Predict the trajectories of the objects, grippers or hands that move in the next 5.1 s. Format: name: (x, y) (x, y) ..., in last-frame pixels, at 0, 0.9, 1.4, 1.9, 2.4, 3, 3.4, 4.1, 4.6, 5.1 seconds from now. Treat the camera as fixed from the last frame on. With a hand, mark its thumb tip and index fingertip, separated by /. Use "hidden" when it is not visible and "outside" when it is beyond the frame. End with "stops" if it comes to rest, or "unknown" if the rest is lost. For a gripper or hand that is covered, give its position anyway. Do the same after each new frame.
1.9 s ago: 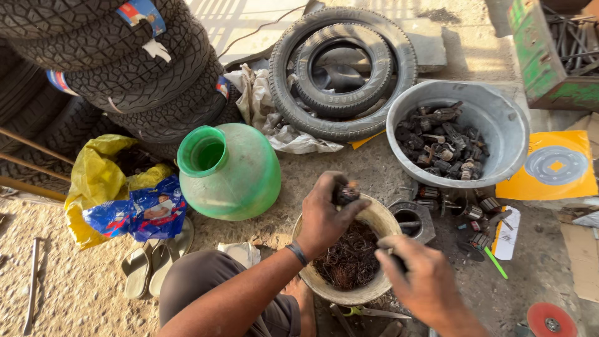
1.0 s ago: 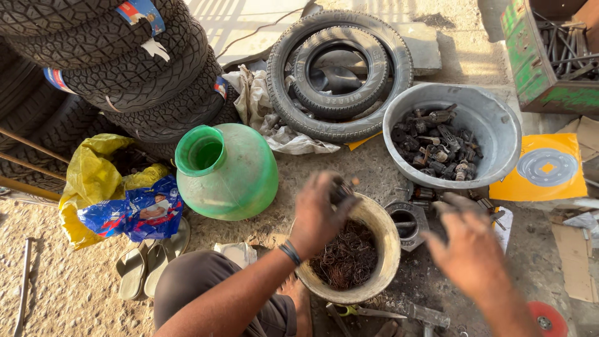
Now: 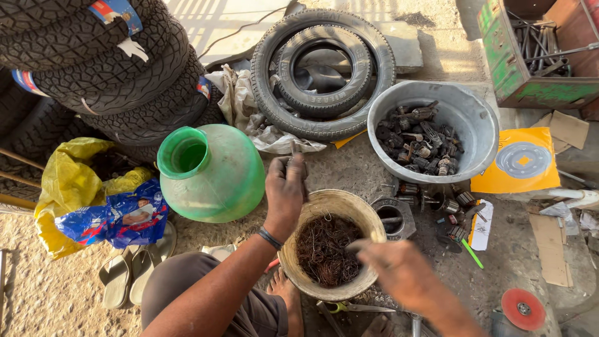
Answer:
small motor armature with metal shaft: (297, 171) (326, 195) (327, 180) (342, 203) (324, 191) (333, 200) (335, 196) (325, 194) (344, 232) (352, 242)
thin copper wire strand: hidden hidden hidden hidden hidden hidden hidden hidden (374, 234) (387, 234)
left hand: (297, 154)/(299, 167) (311, 171)/(327, 193) (345, 178)/(326, 180) (360, 211)/(336, 192) (309, 170)/(330, 196) (320, 175)/(346, 203) (319, 175)/(346, 195) (333, 183)/(326, 192) (357, 238)/(358, 229) (364, 257)/(368, 245)
right hand: (366, 253)/(358, 247) (361, 254)/(358, 253) (391, 245)/(391, 232) (367, 231)/(362, 230) (374, 238)/(367, 228) (402, 223)/(395, 216) (406, 221)/(406, 215) (449, 203)/(441, 199) (389, 238)/(386, 225) (400, 231)/(406, 225)

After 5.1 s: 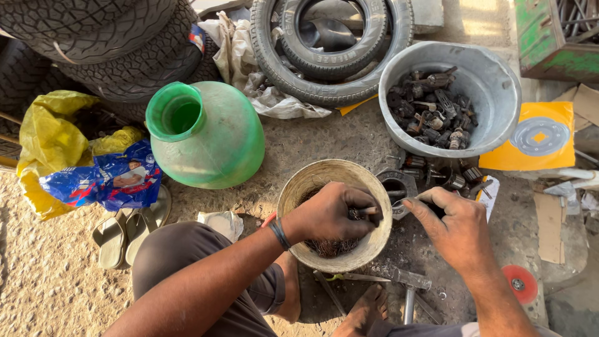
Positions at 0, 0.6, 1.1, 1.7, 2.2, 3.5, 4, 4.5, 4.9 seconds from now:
small motor armature with metal shaft: (358, 213) (356, 211) (349, 203) (386, 230) (379, 212) (370, 208) (331, 154) (364, 191) (376, 200)
left hand: (371, 230)/(375, 218) (366, 215)/(373, 208) (365, 213)/(369, 203) (390, 247)/(398, 237) (384, 226)/(390, 222) (381, 226)/(397, 197) (356, 155)/(352, 159) (361, 213)/(386, 175) (363, 222)/(395, 173)
right hand: (409, 204)/(416, 198) (420, 205)/(419, 196) (402, 210)/(400, 198) (404, 207)/(399, 204) (393, 207)/(387, 202) (389, 199)/(384, 182) (385, 185)/(394, 172) (405, 203)/(408, 192) (392, 204)/(392, 194)

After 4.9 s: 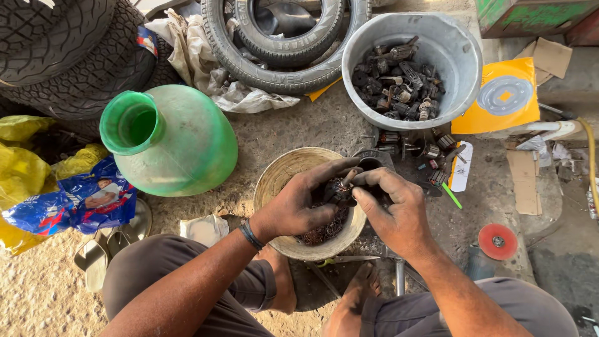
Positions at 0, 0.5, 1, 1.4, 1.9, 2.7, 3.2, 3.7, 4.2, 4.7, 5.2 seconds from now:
small motor armature with metal shaft: (341, 189) (339, 185) (342, 194) (336, 187) (334, 175) (314, 166) (320, 168) (316, 167) (317, 161) (322, 167) (315, 165)
thin copper wire strand: hidden hidden hidden hidden hidden hidden hidden (337, 185) (342, 180) (347, 175) hidden
left hand: (332, 214)/(356, 159) (346, 212)/(348, 165) (345, 213)/(346, 175) (350, 210)/(337, 170) (339, 186)/(341, 166) (322, 164)/(322, 160) (305, 151)/(326, 172) (301, 152)/(322, 171) (325, 168)/(316, 150) (305, 152)/(324, 167) (315, 157)/(322, 159)
right hand: (358, 190)/(357, 179) (360, 193)/(359, 178) (356, 194)/(356, 183) (363, 192)/(356, 184) (354, 198)/(360, 195) (356, 203)/(365, 202) (413, 161)/(427, 146) (347, 198)/(344, 187) (390, 196)/(379, 189) (358, 201)/(367, 162) (385, 175)/(383, 172)

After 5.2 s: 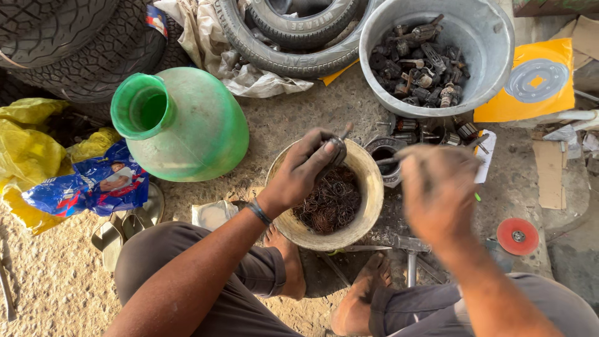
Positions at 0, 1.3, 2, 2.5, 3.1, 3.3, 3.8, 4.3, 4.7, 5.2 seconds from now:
small motor armature with metal shaft: (334, 151) (337, 149) (323, 129) (322, 139) (342, 161) (329, 162) (339, 186) (344, 200) (335, 187) (343, 202)
left hand: (335, 142)/(341, 144) (323, 140)/(341, 148) (325, 134)/(326, 111) (327, 134)/(331, 138) (340, 155)/(357, 156) (334, 154)/(348, 147) (359, 194)/(367, 184) (350, 211)/(366, 203) (343, 193)/(353, 189) (349, 223)/(365, 218)
right hand: (408, 163)/(406, 159) (390, 173)/(386, 164) (475, 134)/(465, 141) (440, 148)/(449, 132) (360, 171)/(361, 159) (381, 169)/(378, 164) (411, 147)/(410, 143) (402, 164)/(404, 159) (397, 171)/(394, 164) (367, 189)/(362, 174)

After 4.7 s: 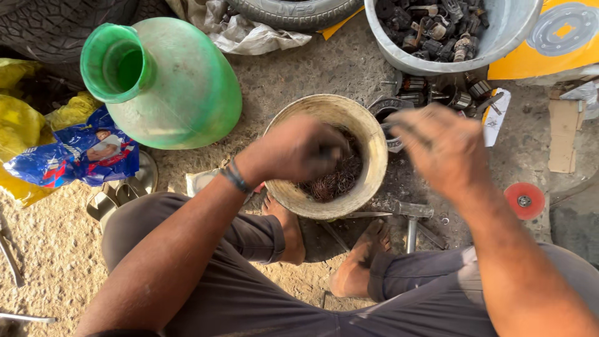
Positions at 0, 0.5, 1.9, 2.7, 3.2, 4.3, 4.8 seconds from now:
small motor armature with metal shaft: (328, 153) (335, 170) (331, 144) (335, 164) (331, 154) (319, 117) (344, 133)
thin copper wire strand: hidden hidden hidden (378, 139) (369, 127) hidden hidden
left hand: (336, 158)/(347, 153) (342, 192)/(359, 185) (346, 151)/(372, 114) (351, 183)/(375, 151) (357, 158)/(370, 135) (305, 133)/(336, 82) (337, 157)/(363, 98)
right hand: (396, 131)/(392, 122) (362, 152)/(357, 136) (353, 150)/(360, 148) (353, 150)/(350, 131) (357, 140)/(357, 121) (360, 149)/(367, 121) (365, 152)/(372, 129)

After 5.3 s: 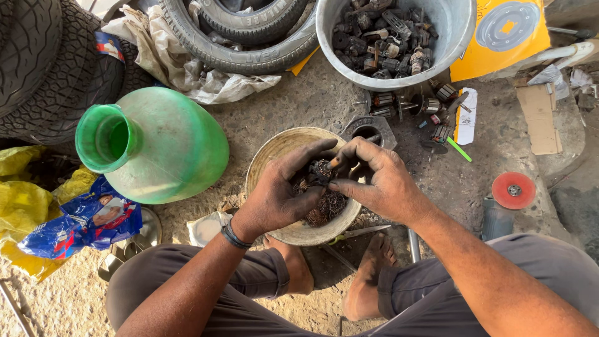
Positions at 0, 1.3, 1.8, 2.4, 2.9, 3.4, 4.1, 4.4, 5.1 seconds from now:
small motor armature with metal shaft: (320, 171) (327, 167) (325, 163) (319, 161) (325, 162) (317, 153) (327, 166) (322, 164) (321, 171)
left hand: (320, 195)/(332, 141) (336, 190)/(331, 149) (332, 180)/(328, 145) (327, 174)/(323, 145) (328, 171)/(326, 147) (323, 166)/(320, 142) (329, 188)/(327, 152) (334, 188)/(324, 144) (337, 189)/(323, 155)
right hand: (332, 190)/(336, 167) (350, 172)/(349, 167) (351, 170)/(350, 168) (342, 170)/(341, 158) (339, 176)/(348, 178) (342, 185)/(352, 185) (344, 165)/(347, 157) (344, 168)/(348, 159) (335, 179)/(338, 164)

